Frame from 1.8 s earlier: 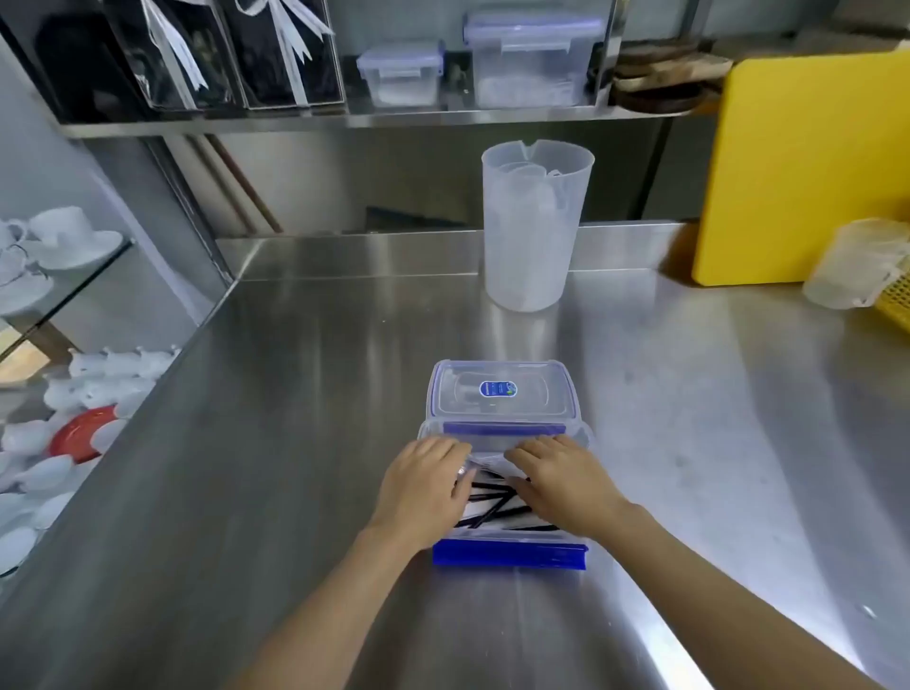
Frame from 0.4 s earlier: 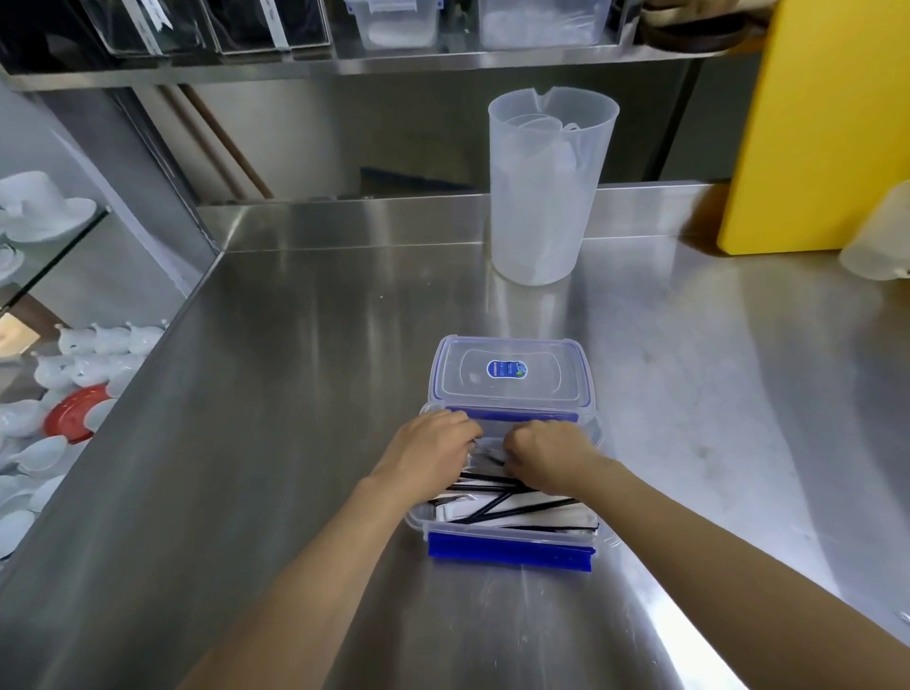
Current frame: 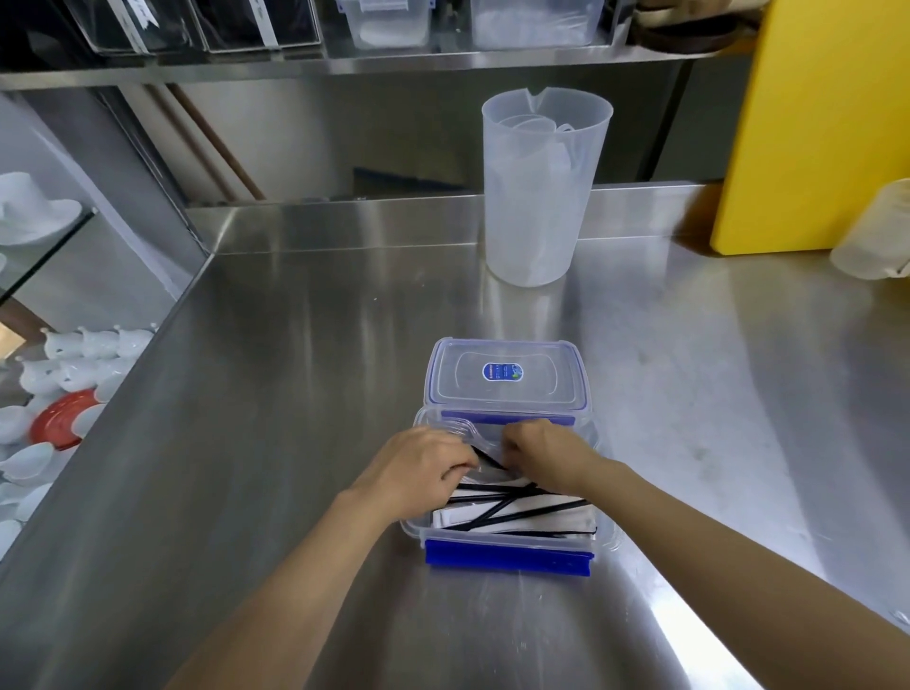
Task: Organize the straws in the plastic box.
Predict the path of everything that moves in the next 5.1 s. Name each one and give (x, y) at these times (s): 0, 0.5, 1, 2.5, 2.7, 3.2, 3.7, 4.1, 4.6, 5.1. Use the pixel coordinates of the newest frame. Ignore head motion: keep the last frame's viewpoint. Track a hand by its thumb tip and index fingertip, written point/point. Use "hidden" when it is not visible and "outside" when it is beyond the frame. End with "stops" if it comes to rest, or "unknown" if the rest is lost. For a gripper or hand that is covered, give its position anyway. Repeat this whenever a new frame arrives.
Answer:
bunch of black straws: (500, 492) (517, 498) (526, 502) (495, 504) (493, 498) (501, 484) (497, 486) (502, 487) (490, 483) (483, 481)
bunch of white paper-wrapped straws: (523, 514) (522, 514) (528, 521) (497, 519) (493, 512) (497, 504) (494, 506) (490, 509) (489, 508) (474, 510)
left hand: (469, 457)/(480, 456) (498, 465)/(505, 458) (502, 505)/(490, 482) (467, 467)/(464, 470) (477, 463)/(464, 465) (443, 481)/(462, 468) (444, 440)/(459, 433) (443, 444)/(462, 437) (474, 445)/(480, 445) (470, 468)/(470, 475)
right hand: (514, 450)/(513, 452) (521, 444)/(523, 444) (520, 456)/(518, 458) (502, 476)/(504, 472) (504, 466)/(506, 468) (551, 473)/(535, 461) (537, 484)/(526, 462) (545, 477)/(530, 459) (510, 480)/(503, 474) (500, 497)/(487, 503)

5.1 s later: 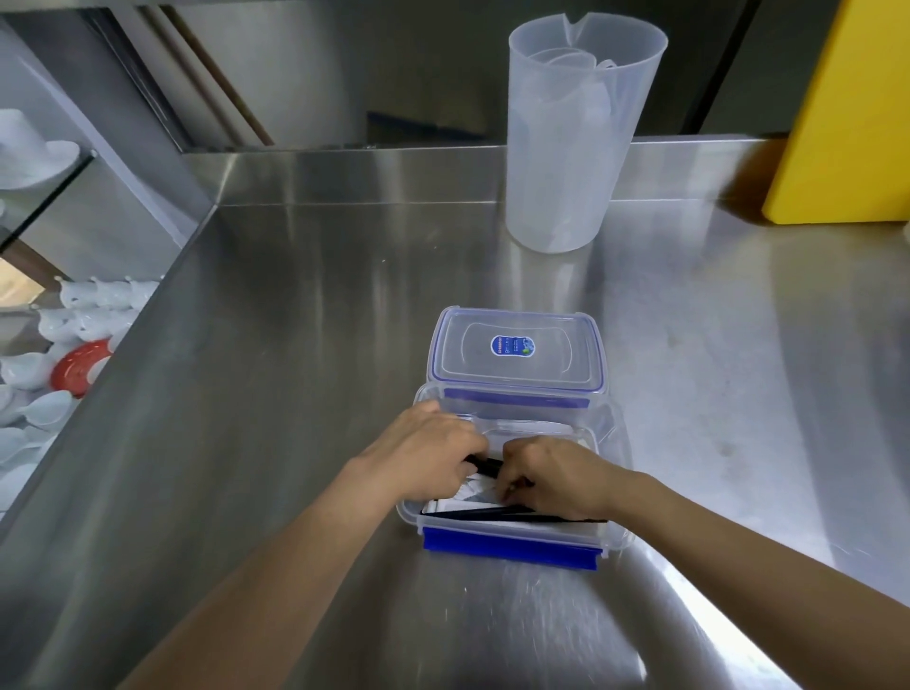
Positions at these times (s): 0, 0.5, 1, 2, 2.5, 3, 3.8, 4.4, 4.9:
bunch of black straws: (486, 467) (475, 463) (468, 509) (509, 453) (488, 451) (492, 448) (496, 444) (512, 509) (506, 501)
bunch of white paper-wrapped straws: (476, 492) (462, 491) (456, 493) (509, 484) (497, 481) (495, 483) (495, 482) (495, 480) (496, 472)
left hand: (473, 453)/(473, 459) (446, 453)/(464, 460) (443, 452)/(463, 456) (492, 446)/(482, 418) (426, 465)/(445, 458) (424, 463)/(444, 459) (481, 468)/(469, 467) (502, 483)/(501, 462) (455, 440)/(466, 427)
right hand: (504, 485)/(490, 489) (468, 487)/(481, 477) (463, 483)/(472, 474) (532, 422)/(527, 413) (529, 439)/(515, 433) (555, 465)/(541, 445) (512, 475)/(510, 473) (508, 472)/(505, 465) (523, 430)/(521, 427)

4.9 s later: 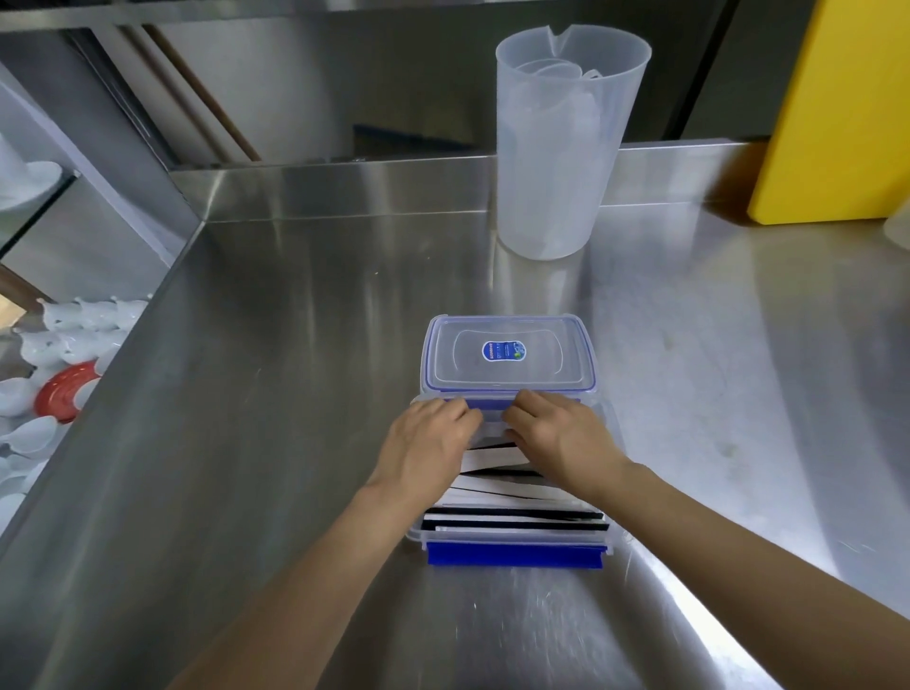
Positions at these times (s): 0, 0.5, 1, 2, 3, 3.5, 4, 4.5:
bunch of black straws: (512, 512) (509, 508) (509, 508) (509, 508) (500, 460) (489, 449) (486, 449) (499, 482)
bunch of white paper-wrapped straws: (500, 484) (495, 481) (495, 482) (498, 484) (504, 493) (514, 498) (515, 499) (506, 492)
left hand: (458, 453)/(468, 438) (436, 476)/(447, 465) (460, 456)/(461, 448) (487, 451)/(480, 445) (468, 475)/(469, 481) (464, 480)/(469, 489) (465, 480)/(470, 489) (429, 445)/(435, 447)
right hand: (526, 439)/(524, 437) (543, 459)/(528, 442) (514, 456)/(510, 438) (503, 458)/(497, 445) (513, 448)/(516, 438) (511, 439)/(507, 428) (532, 454)/(536, 447) (510, 428)/(513, 426)

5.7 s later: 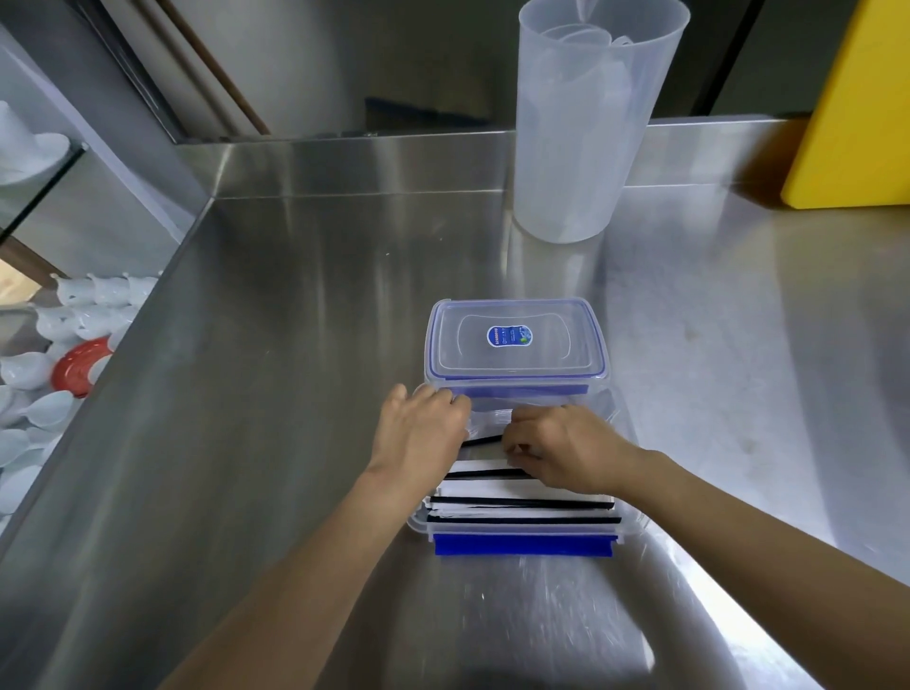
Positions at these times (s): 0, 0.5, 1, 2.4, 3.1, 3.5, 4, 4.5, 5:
bunch of white paper-wrapped straws: (509, 487) (511, 487) (502, 486) (509, 504) (495, 496) (502, 493) (507, 457) (500, 462) (501, 494)
left hand: (455, 419)/(450, 417) (460, 449)/(457, 455) (449, 442)/(480, 443) (493, 457)/(483, 452) (469, 449)/(480, 451) (483, 436)/(481, 451) (479, 456)/(490, 434) (499, 476)/(489, 445) (479, 460)/(479, 443)
right hand: (512, 449)/(507, 446) (514, 437)/(502, 427) (508, 456)/(508, 450) (509, 462)/(505, 450) (516, 495)/(512, 479) (524, 466)/(521, 460) (521, 444)/(503, 421) (510, 473)/(505, 466) (517, 487)/(522, 476)

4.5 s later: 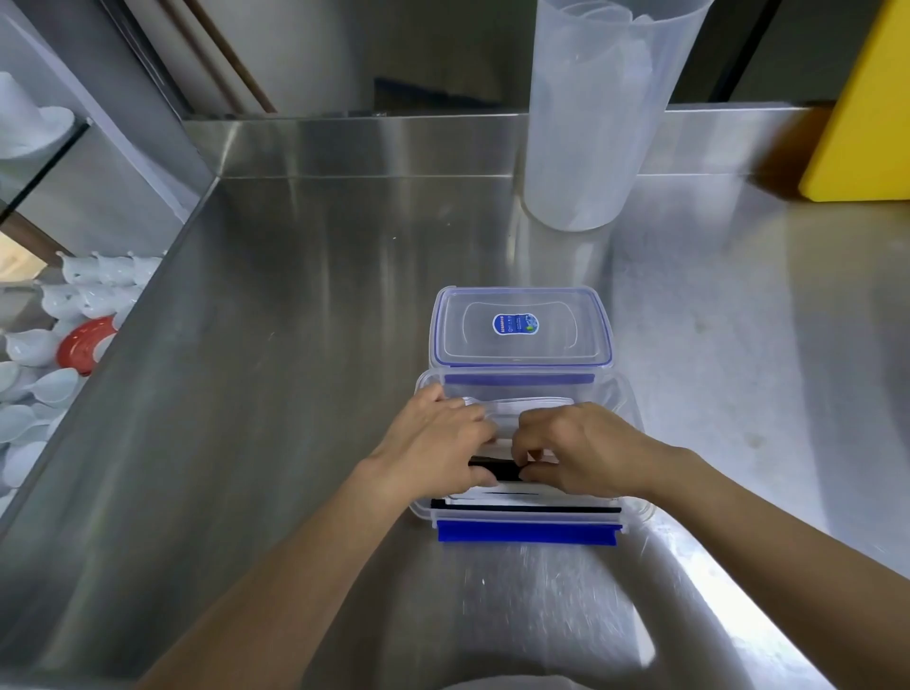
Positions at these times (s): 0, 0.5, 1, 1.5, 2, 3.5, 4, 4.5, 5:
bunch of black straws: (500, 469) (502, 458) (512, 468) (515, 467) (503, 470) (516, 472) (510, 487) (504, 484) (503, 481)
bunch of white paper-wrapped straws: (503, 450) (503, 482) (515, 454) (511, 446) (505, 445) (514, 447) (501, 463) (499, 460) (495, 458)
left hand: (502, 464)/(493, 433) (483, 447)/(483, 430) (506, 423)/(482, 437) (486, 436)/(499, 416) (492, 447)/(490, 430) (499, 442)/(483, 433) (503, 476)/(483, 444) (491, 476)/(483, 443) (497, 464)/(475, 445)
right hand: (514, 461)/(509, 454) (520, 475)/(525, 465) (531, 440)/(528, 434) (526, 417)/(527, 417) (519, 462)/(505, 469) (524, 449)/(532, 426) (527, 481)/(517, 488) (520, 481)/(521, 484) (512, 479)/(516, 479)

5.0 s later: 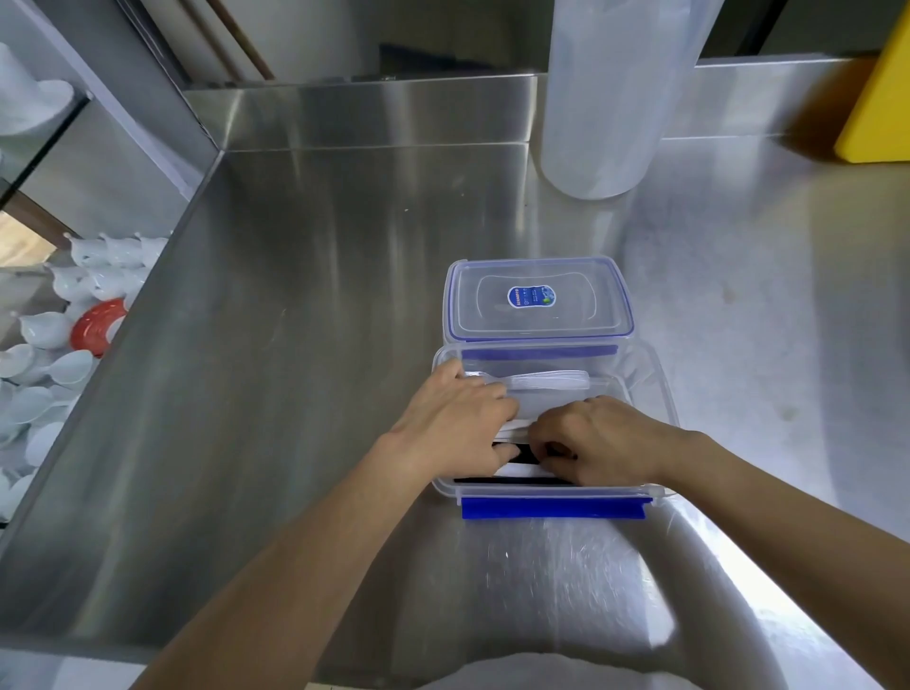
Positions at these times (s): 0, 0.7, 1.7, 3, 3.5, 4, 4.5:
bunch of black straws: (525, 455) (509, 478) (545, 477) (545, 477) (545, 477) (540, 478) (551, 478)
bunch of white paper-wrapped straws: (516, 432) (519, 437) (526, 436) (534, 436) stops
left hand: (519, 438)/(495, 419) (513, 414)/(491, 426) (506, 435)/(499, 416) (480, 425)/(489, 404) (479, 422)/(493, 413) (470, 444)/(480, 455) (512, 431)/(510, 395)
right hand: (534, 453)/(538, 453) (529, 459)/(536, 456) (540, 439)/(534, 406) (563, 442)/(556, 402) (563, 443)/(542, 427) (564, 463)/(557, 456) (545, 435)/(543, 393)

